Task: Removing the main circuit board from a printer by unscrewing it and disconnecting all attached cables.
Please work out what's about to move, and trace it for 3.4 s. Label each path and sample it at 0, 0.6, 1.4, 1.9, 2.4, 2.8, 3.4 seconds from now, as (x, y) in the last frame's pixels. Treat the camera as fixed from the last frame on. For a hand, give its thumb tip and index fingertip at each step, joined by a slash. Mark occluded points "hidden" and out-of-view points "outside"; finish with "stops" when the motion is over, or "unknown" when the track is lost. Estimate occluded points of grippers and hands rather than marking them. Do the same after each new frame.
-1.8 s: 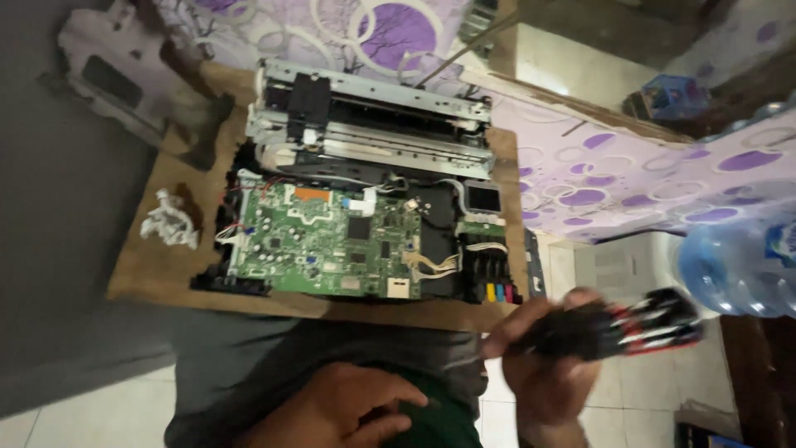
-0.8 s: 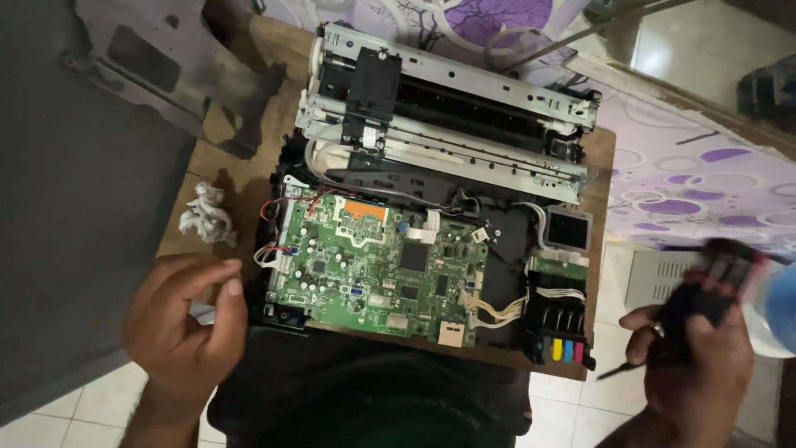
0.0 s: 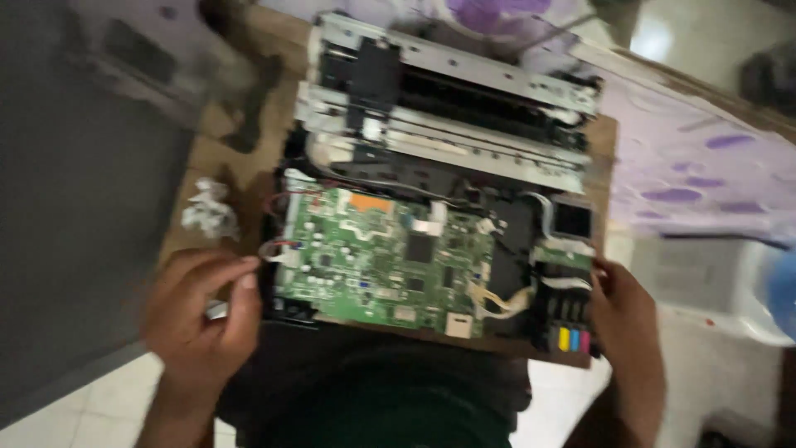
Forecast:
green main circuit board: (383, 261) (383, 261) (383, 261) (376, 259) (378, 261) (380, 280) (439, 234)
left hand: (240, 270)/(252, 265) (245, 277)/(252, 263) (284, 288)/(276, 262) (266, 294)/(277, 263) (267, 300)/(277, 267) (263, 316)/(283, 291) (212, 300)/(230, 288)
right hand: (587, 271)/(586, 260) (603, 255)/(603, 257) (447, 351)/(476, 242) (450, 342)/(461, 261) (457, 335)/(432, 281) (447, 303)/(431, 297) (528, 273)/(516, 260)

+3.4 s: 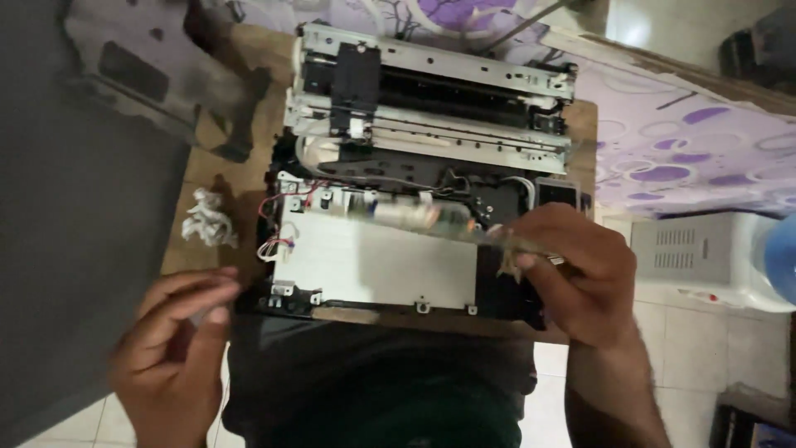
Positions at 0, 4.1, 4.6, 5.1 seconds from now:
black and red screwdriver: hidden (556, 237) (611, 223) (668, 245)
green main circuit board: (429, 221) (573, 311) stops
left hand: (221, 301)/(237, 288) (174, 295)/(174, 260) (245, 275)/(248, 243) (239, 295)/(245, 263)
right hand: (518, 254)/(506, 242) (650, 255)/(660, 250) (598, 232)/(609, 208) (688, 248)/(662, 223)

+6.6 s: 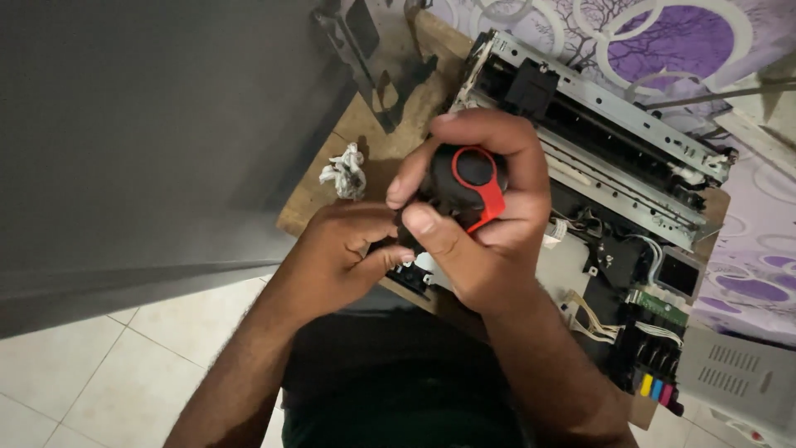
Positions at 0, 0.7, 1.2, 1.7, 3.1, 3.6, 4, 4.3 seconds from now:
black and red screwdriver: (458, 190) (594, 329) (508, 394) (512, 386) (541, 412) (614, 287) (450, 210) (448, 209)
black plastic corner cover: (407, 277) (406, 283) (397, 305) (386, 312) (364, 174) (353, 220) stops
left hand: (416, 245)/(389, 263) (402, 298)/(394, 267) (423, 303)/(391, 263) (411, 310)/(359, 255) (364, 209)/(341, 136) (455, 342)/(481, 300) (424, 267)/(376, 279) (420, 268)/(368, 279)
right hand: (410, 205)/(440, 135) (613, 359)/(558, 290) (518, 395)/(454, 331) (543, 371)/(502, 349) (562, 403)/(496, 349) (699, 387)/(665, 261) (438, 306)/(414, 186) (428, 292)/(406, 191)

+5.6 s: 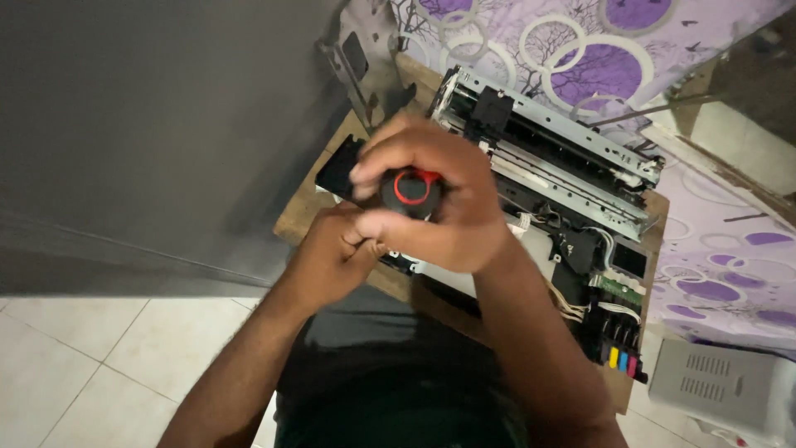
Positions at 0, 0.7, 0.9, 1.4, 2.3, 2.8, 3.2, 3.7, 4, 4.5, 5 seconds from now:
black and red screwdriver: (410, 195) (420, 190) (448, 204) (418, 224) (433, 205) (418, 193) (426, 185) (422, 184) (455, 184) (487, 200) (641, 214)
left hand: (387, 236)/(361, 260) (380, 231)/(359, 244) (389, 238)/(373, 249) (378, 244)/(369, 251) (373, 245)/(357, 257) (378, 238)/(362, 247) (388, 239)/(361, 241) (374, 239)/(362, 242) (391, 251)/(382, 231) (388, 238)/(400, 231) (474, 266)/(469, 256)
right hand: (362, 217)/(363, 182) (360, 198)/(368, 157) (397, 195)/(403, 179) (384, 247)/(351, 214) (369, 253)/(372, 186) (361, 214)/(365, 164) (354, 215)/(379, 130) (363, 213)/(399, 126) (396, 191)/(417, 146) (425, 196)/(456, 166) (606, 181)/(649, 159)

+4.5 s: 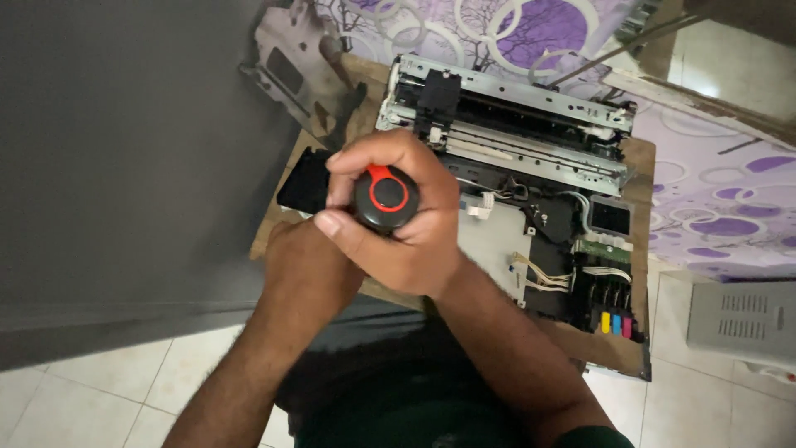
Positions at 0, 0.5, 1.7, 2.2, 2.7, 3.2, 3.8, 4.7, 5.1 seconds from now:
black and red screwdriver: (386, 200) (545, 183) (387, 77) (377, 83) (378, 91) (387, 88) (392, 88) (382, 83) (375, 94)
left hand: (351, 243)/(362, 234) (445, 255)/(439, 245) (377, 143)/(364, 158) (373, 140)/(367, 156) (364, 143)/(354, 162) (373, 142)/(372, 156) (380, 146)/(383, 149) (389, 152)/(366, 157) (385, 155)/(397, 162)
right hand: (322, 209)/(341, 173) (502, 157)/(543, 124) (337, 71)/(352, 47) (332, 79)/(343, 55) (332, 87)/(344, 64) (339, 83)/(352, 62) (345, 79)/(358, 60) (345, 70)/(354, 45) (352, 109)/(342, 92)

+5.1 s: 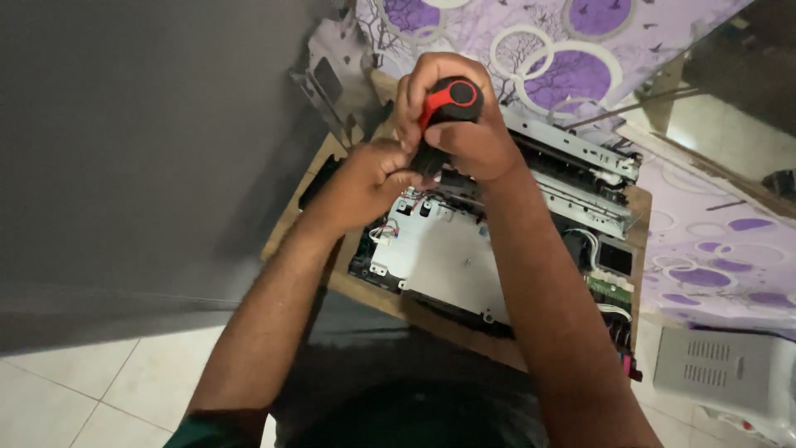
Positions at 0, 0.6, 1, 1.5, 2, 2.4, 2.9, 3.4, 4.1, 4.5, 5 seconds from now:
black and red screwdriver: (444, 119) (439, 123) (446, 118) (430, 110) (420, 130) (434, 119) (432, 113) (445, 106) (458, 108) (444, 98) (432, 121)
left hand: (421, 174)/(431, 183) (428, 178)/(424, 174) (433, 178)/(396, 178) (424, 174)/(401, 181) (425, 177)/(394, 178) (420, 175)/(432, 173) (434, 174)/(415, 163) (426, 176)/(391, 181) (430, 176)/(426, 170) (429, 171)/(400, 178) (429, 189)/(431, 177)
right hand: (420, 130)/(411, 113) (430, 113)/(408, 90) (417, 82)/(418, 66) (382, 109)/(399, 94) (395, 117)/(425, 94) (425, 144)/(394, 91) (422, 138)/(400, 101) (401, 110)/(398, 73) (447, 110)/(424, 75) (402, 75)/(425, 59) (418, 93)/(407, 53)

